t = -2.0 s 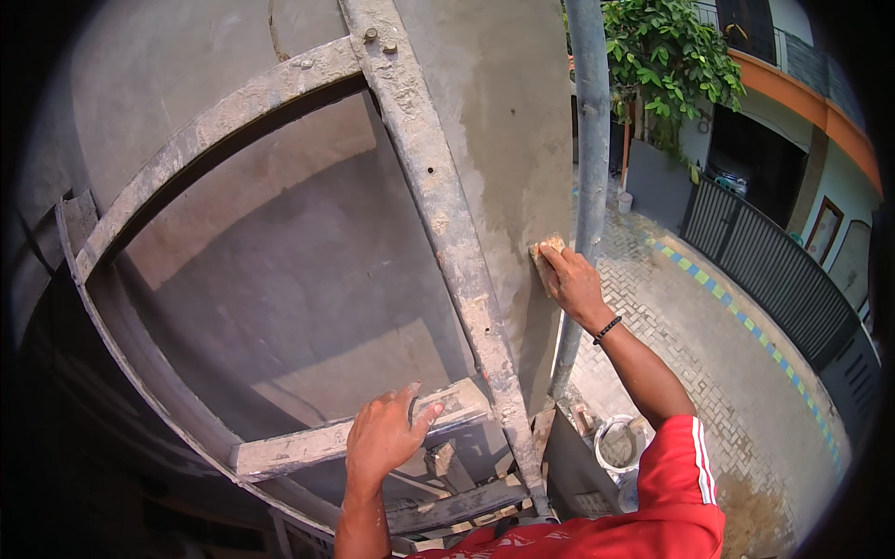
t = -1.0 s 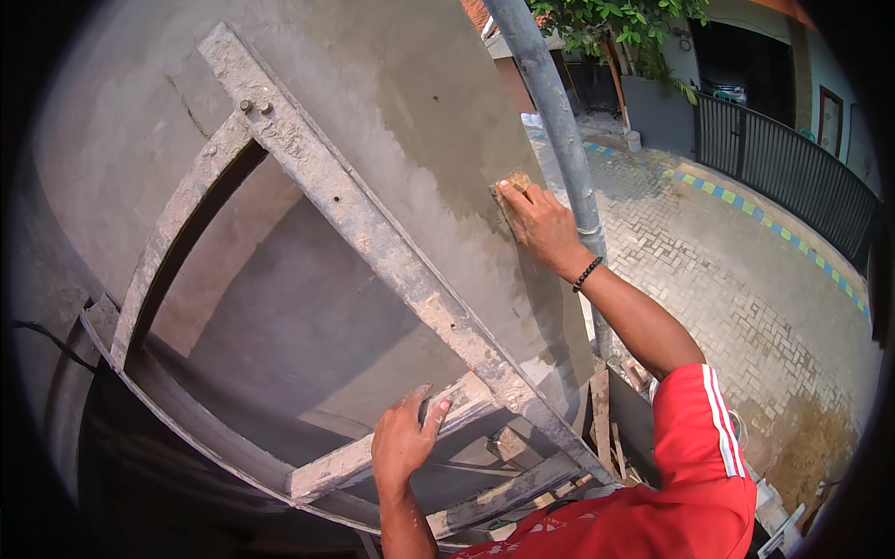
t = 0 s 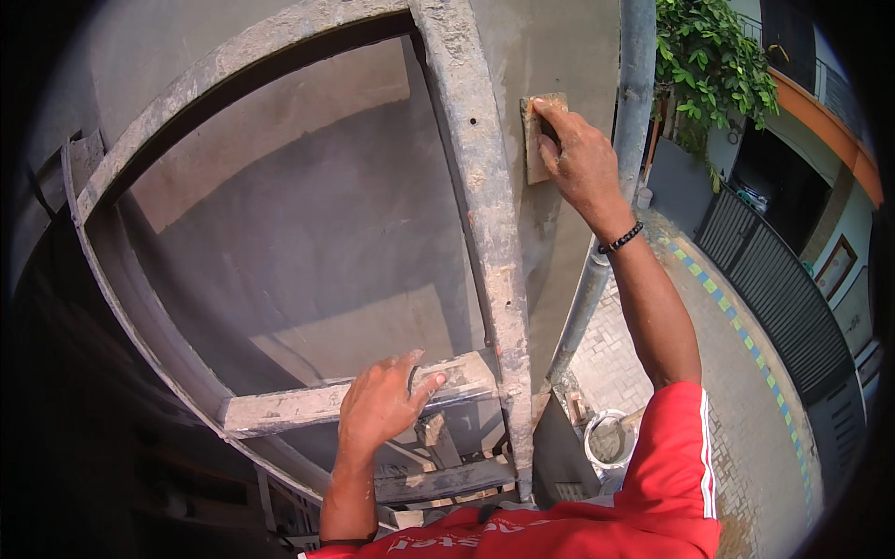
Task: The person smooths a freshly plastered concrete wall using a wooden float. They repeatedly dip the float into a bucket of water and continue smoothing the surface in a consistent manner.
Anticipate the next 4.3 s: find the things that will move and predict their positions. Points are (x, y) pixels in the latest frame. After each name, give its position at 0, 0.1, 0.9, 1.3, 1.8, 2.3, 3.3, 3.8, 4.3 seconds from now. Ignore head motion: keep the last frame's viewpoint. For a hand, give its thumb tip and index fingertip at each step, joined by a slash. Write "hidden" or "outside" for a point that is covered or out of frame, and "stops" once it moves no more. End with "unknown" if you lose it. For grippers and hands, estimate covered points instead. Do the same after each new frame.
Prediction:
wooden plastering float: (543, 136) (560, 197) (580, 214) (556, 271) (569, 239) (524, 331) (621, 485) (628, 507) (644, 484)
left hand: (442, 376)/(414, 355) (449, 377)/(421, 356) (441, 379)/(414, 356) (438, 375)/(413, 355) (430, 371)/(412, 351) (407, 369)/(390, 352) (303, 339)/(295, 311) (309, 334)/(303, 308) (293, 343)/(285, 319)
right hand: (548, 140)/(538, 102) (563, 208)/(553, 174) (582, 218)/(585, 185) (555, 276)/(557, 246) (570, 242)/(574, 212) (527, 344)/(527, 317) (626, 480)/(628, 481) (631, 507)/(630, 509) (647, 485)/(648, 483)

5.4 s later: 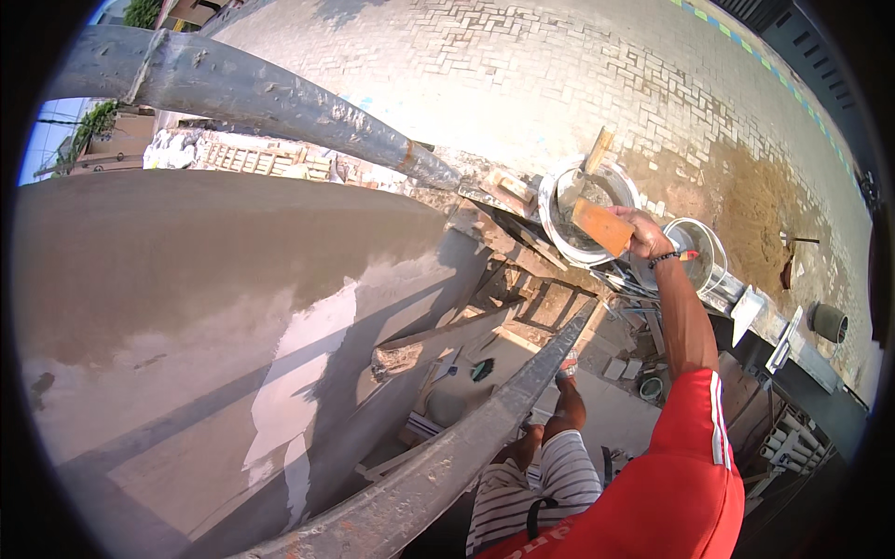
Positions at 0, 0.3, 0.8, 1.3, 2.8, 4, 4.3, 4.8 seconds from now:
wooden plastering float: (601, 226) (612, 229) (671, 226) (86, 392) hidden hidden (39, 298) (32, 305)
left hand: (203, 544)/(183, 532) outside/(195, 552) outside/(202, 558) outside/(177, 550) unknown
right hand: (610, 216)/(602, 212) (632, 233)/(610, 215) (693, 243)/(654, 210) (102, 410)/(57, 347) unknown

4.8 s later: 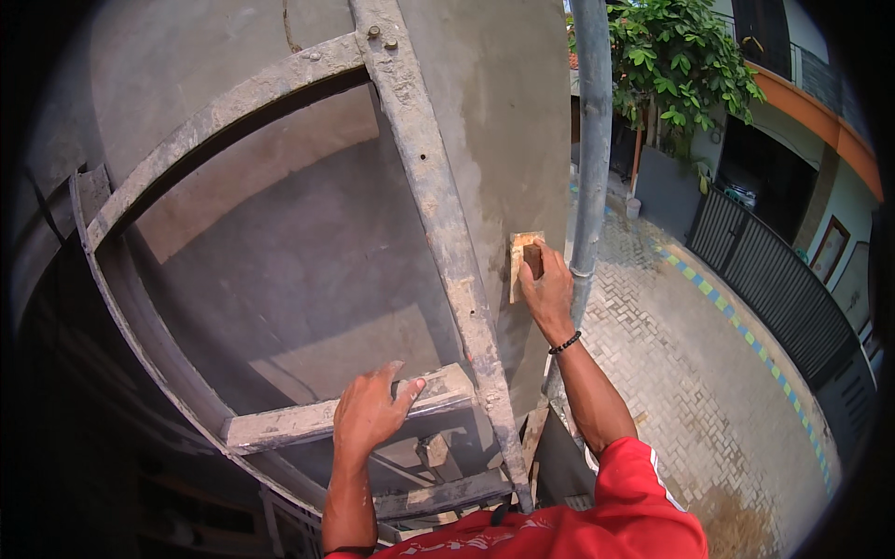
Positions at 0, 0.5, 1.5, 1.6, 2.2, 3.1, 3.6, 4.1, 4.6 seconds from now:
wooden plastering float: (526, 264) (545, 249) (529, 211) (529, 219) (535, 259) (518, 152) (518, 105) (520, 152) (533, 376)
right hand: (527, 261)/(538, 237) (544, 249)/(557, 224) (531, 215)/(546, 189) (528, 224)/(544, 197) (539, 251)/(549, 224) (517, 167)/(532, 134) (525, 113)/(533, 80) (525, 161)/(536, 130) (535, 382)/(543, 366)

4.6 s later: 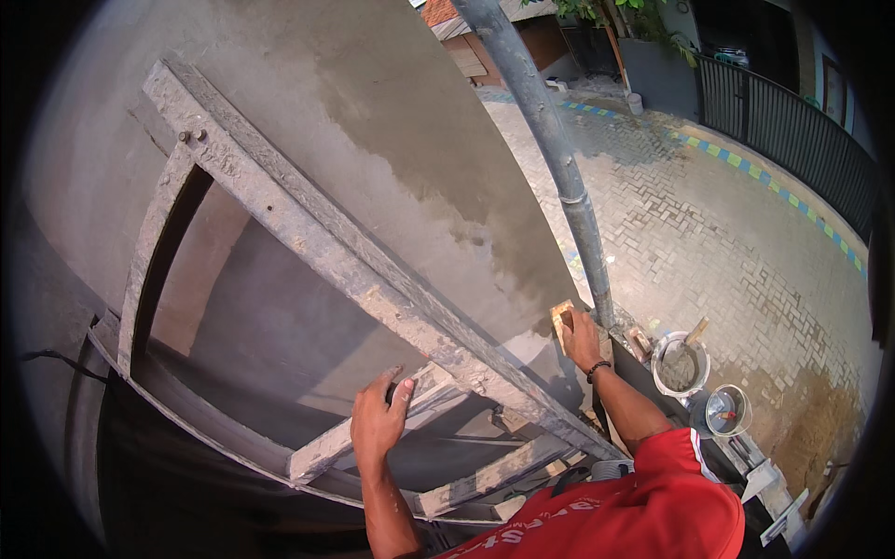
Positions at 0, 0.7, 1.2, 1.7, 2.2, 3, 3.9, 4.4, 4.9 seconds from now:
wooden plastering float: (564, 323) (718, 423) (720, 424) (721, 426) (723, 427) (729, 432) (585, 323) (501, 202) (414, 103)
left hand: (407, 379)/(393, 367) (317, 423)/(301, 414) (301, 436)/(294, 420) (337, 425)/(318, 408) (320, 412)/(303, 398) (320, 410)/(306, 396) (412, 392)/(397, 381) (423, 397)/(406, 384) (434, 402)/(414, 382)
right hand: (567, 329)/(570, 309) (717, 425)/(720, 421) unknown

